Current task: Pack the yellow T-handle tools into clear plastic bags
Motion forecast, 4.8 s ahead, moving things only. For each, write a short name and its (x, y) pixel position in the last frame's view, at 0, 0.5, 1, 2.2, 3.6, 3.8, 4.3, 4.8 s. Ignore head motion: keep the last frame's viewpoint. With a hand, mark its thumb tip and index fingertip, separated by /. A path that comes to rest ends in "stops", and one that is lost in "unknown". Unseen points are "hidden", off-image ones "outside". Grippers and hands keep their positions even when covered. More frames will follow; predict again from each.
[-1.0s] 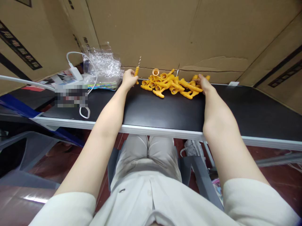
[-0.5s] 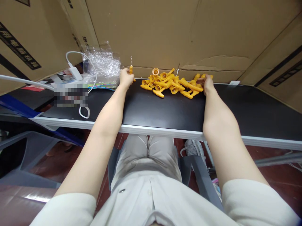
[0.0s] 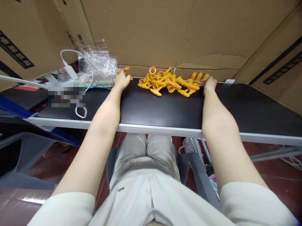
yellow T-handle corkscrew with bare metal spiral: (124, 71) (125, 77) stops
yellow T-handle tool with cap: (186, 84) (186, 84) (186, 84) (185, 83) (165, 65) (162, 68) (156, 77) (154, 78)
left hand: (131, 77)/(127, 69) (129, 87)/(127, 77) (130, 87)/(130, 79) (131, 87)/(130, 80) (156, 76)/(157, 67) (152, 78)/(155, 71) (147, 79)/(150, 73) (147, 80)/(151, 74)
right hand: (210, 79)/(200, 79) (205, 79)/(198, 81) (205, 79)/(196, 81) (186, 85)/(192, 77) (155, 71)/(164, 64) (153, 73)/(161, 68) (156, 80)/(159, 76) (156, 79)/(159, 80)

